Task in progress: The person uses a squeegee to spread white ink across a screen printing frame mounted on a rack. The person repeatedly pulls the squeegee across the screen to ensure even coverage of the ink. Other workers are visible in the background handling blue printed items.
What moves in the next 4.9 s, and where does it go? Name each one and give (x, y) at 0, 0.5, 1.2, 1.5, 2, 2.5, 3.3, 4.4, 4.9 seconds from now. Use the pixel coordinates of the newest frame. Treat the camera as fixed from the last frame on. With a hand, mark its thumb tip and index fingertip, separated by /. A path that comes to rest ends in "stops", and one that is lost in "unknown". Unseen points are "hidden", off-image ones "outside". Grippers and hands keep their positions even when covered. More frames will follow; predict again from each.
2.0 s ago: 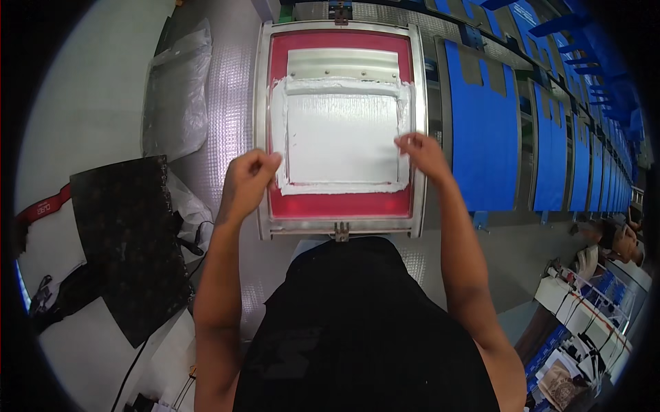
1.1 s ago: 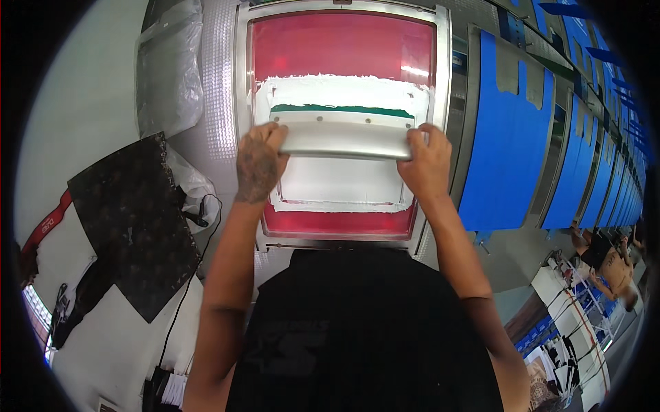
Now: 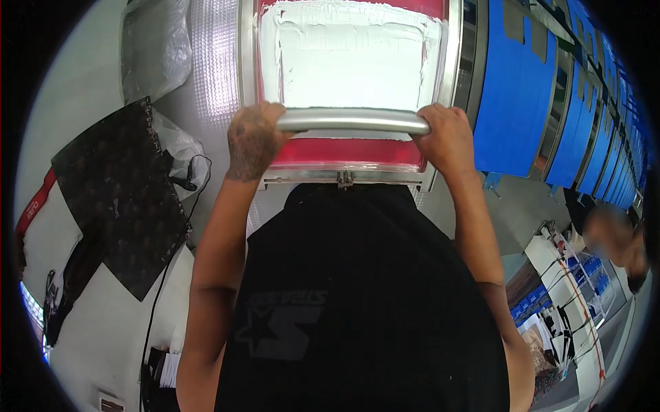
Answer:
metal squeegee with green blade: (353, 122) (345, 149) (352, 54) (349, 102) (349, 138) (361, 0) (330, 1) (423, 78) (460, 85)
left hand: (296, 128)/(280, 114) (293, 161)/(288, 150) (290, 67)/(279, 55) (290, 127)/(288, 118) (293, 159)/(294, 152) (298, 16)/(287, 2) (348, 193)/(345, 200) (345, 189)/(331, 195) (251, 166)/(251, 171)
right hand: (421, 128)/(421, 116) (409, 161)/(409, 155) (423, 80)/(434, 66) (417, 134)/(420, 123) (408, 163)/(412, 154) (429, 30)/(438, 20) (385, 9)/outside (431, 90)/(439, 87) (459, 86)/(448, 91)

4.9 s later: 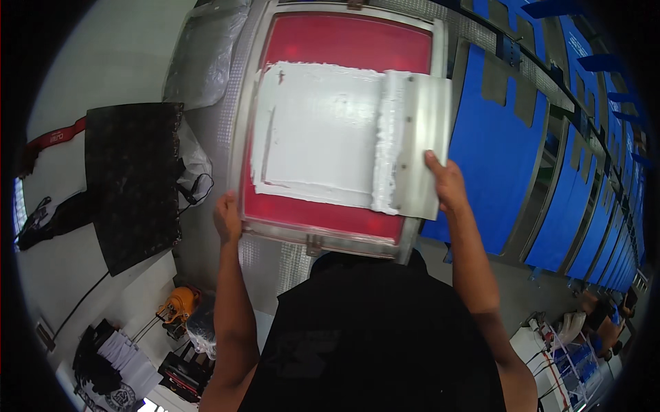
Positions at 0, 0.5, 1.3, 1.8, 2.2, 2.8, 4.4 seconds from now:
metal squeegee with green blade: (415, 144) (528, 207) (518, 196) (527, 189) (483, 137) (454, 234) (481, 197)
aluminum screen printing frame with red mesh: (338, 129) (464, 172) (471, 166) (479, 165) (460, 162) (470, 168) (470, 168)
left hand: (233, 192)/(233, 197) (376, 211)/(361, 207) (381, 222)/(364, 223) (396, 230)/(381, 221) (434, 270)/(429, 273) (450, 255)/(438, 242) (428, 180)/(432, 170)
right hand: (427, 151)/(420, 158) (534, 218)/(524, 215) (527, 206)/(517, 205) (530, 201)/(524, 199) (511, 165)/(511, 151) (483, 249)/(477, 236) (517, 213)/(521, 208)

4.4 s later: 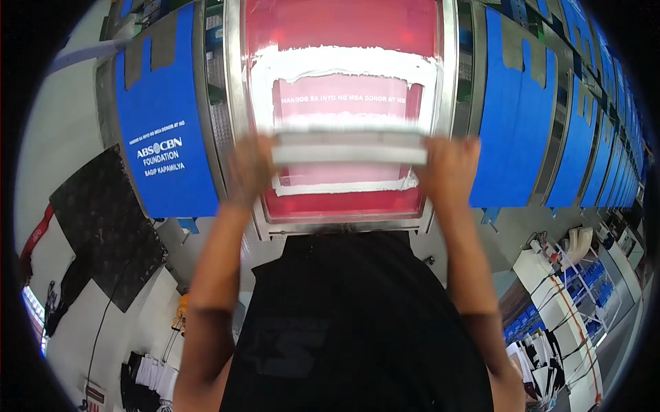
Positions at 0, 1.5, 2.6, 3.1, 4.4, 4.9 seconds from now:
metal squeegee with green blade: (350, 149) (327, 50) (427, 121) (522, 152) (541, 148) (530, 121)
aluminum screen printing frame with red mesh: (343, 111) (349, 108) (345, 115) (447, 131) (504, 133) (509, 135)
left hand: (277, 152)/(275, 141) (349, 236)/(345, 245) (245, 200)/(243, 205) (351, 201)/(339, 197) (412, 200)/(403, 201) (458, 236)/(452, 232)
right hand: (421, 153)/(424, 146) (385, 61)/(379, 42) (443, 130)/(435, 132) (531, 168)/(520, 162) (547, 159)/(537, 155) (542, 147)/(540, 134)

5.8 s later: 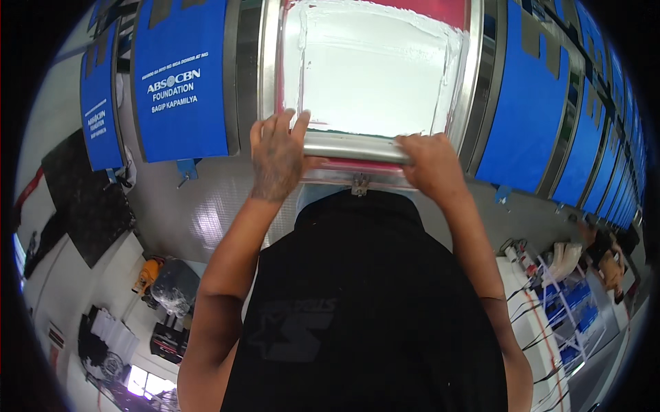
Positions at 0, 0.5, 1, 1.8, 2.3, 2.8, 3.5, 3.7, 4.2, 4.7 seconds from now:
metal squeegee with green blade: (354, 148) (362, 161) (365, 144) (370, 104) (386, 0) (360, 2) (357, 144) (359, 115) (444, 84) (454, 110)
aluminum screen printing frame with red mesh: (371, 68) (371, 68) (371, 68) (371, 68) (371, 68) (369, 68) (365, 64) (367, 63) (362, 64) (363, 85)
left hand: (312, 144)/(300, 135) (301, 149)/(303, 143) (304, 133)/(301, 125) (307, 108)/(305, 100) (328, 5)/outside (357, 194)/(349, 206) (363, 192)/(353, 200) (361, 187)/(351, 195) (253, 133)/(248, 140) (240, 188)/(246, 201)
right hand: (410, 163)/(402, 146) (421, 163)/(424, 155) (433, 151)/(435, 142) (434, 121)/(437, 116) (448, 30)/(458, 11) (409, 17)/outside (398, 158)/(390, 143) (405, 144)/(406, 127) (458, 91)/(447, 97) (468, 127)/(452, 123)

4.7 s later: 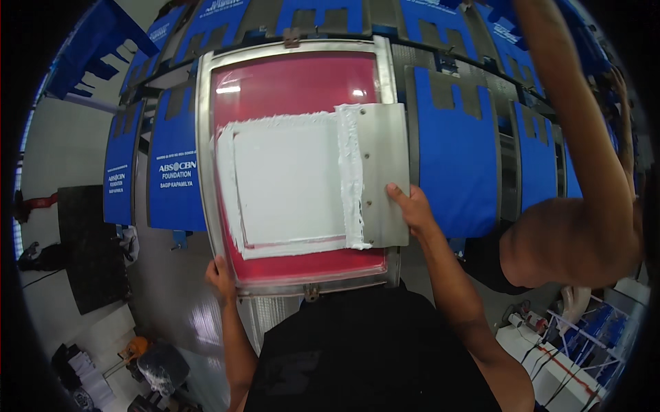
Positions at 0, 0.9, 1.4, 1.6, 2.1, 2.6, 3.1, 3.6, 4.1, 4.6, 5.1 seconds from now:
metal squeegee with green blade: (376, 175) (366, 277) (372, 287) (370, 285) (372, 284) (377, 255) (371, 263) (349, 257) (284, 235) (282, 298) (292, 309)
aluminum screen printing frame with red mesh: (301, 170) (278, 243) (295, 237) (297, 243) (288, 269) (287, 243) (290, 240) (287, 241) (308, 223) (291, 238) (291, 238)
left hand: (218, 256)/(223, 271) (229, 322)/(242, 324) (221, 286)/(229, 296) (215, 279)/(222, 289) (213, 280)/(220, 291) (224, 271)/(232, 278) (227, 272)/(233, 278) (252, 299)/(246, 292) (300, 319)/(302, 316) (271, 315)/(254, 306) (258, 301)/(255, 296)
right hand: (388, 184)/(380, 188) (383, 301)/(379, 281) (379, 310)/(379, 292) (375, 306)/(375, 289) (376, 300)/(379, 282) (379, 277)/(385, 258) (372, 283)/(376, 266) (351, 282)/(364, 265) (315, 250)/(302, 242) (317, 315)/(307, 302) (340, 323)/(338, 318)

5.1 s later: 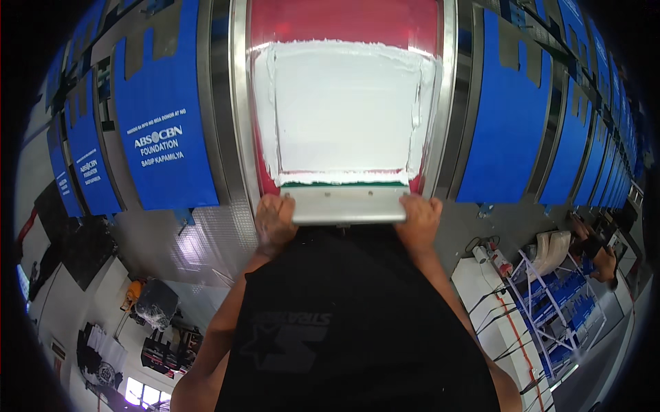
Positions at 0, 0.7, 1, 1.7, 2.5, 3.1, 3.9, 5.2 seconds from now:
metal squeegee with green blade: (344, 203) (344, 194) (351, 69) (352, 52) (324, 38) (337, 189) (430, 115) (530, 142)
aluminum screen printing frame with red mesh: (343, 103) (343, 103) (343, 103) (343, 103) (344, 97) (343, 89) (346, 107) (475, 119)
left hand: (294, 208)/(291, 201) (285, 190)/(285, 182) (293, 85)/(281, 74) (294, 61)/(280, 45) (347, 230)/(341, 241) (351, 223)/(341, 232) (247, 198)/(247, 200) (402, 191)/(385, 189)
right hand: (402, 206)/(403, 196) (409, 190)/(407, 179) (415, 94)/(424, 82) (417, 75)/(429, 59) (376, 46)/(373, 24) (379, 196)/(374, 190) (449, 127)/(437, 128) (538, 153)/(528, 150)

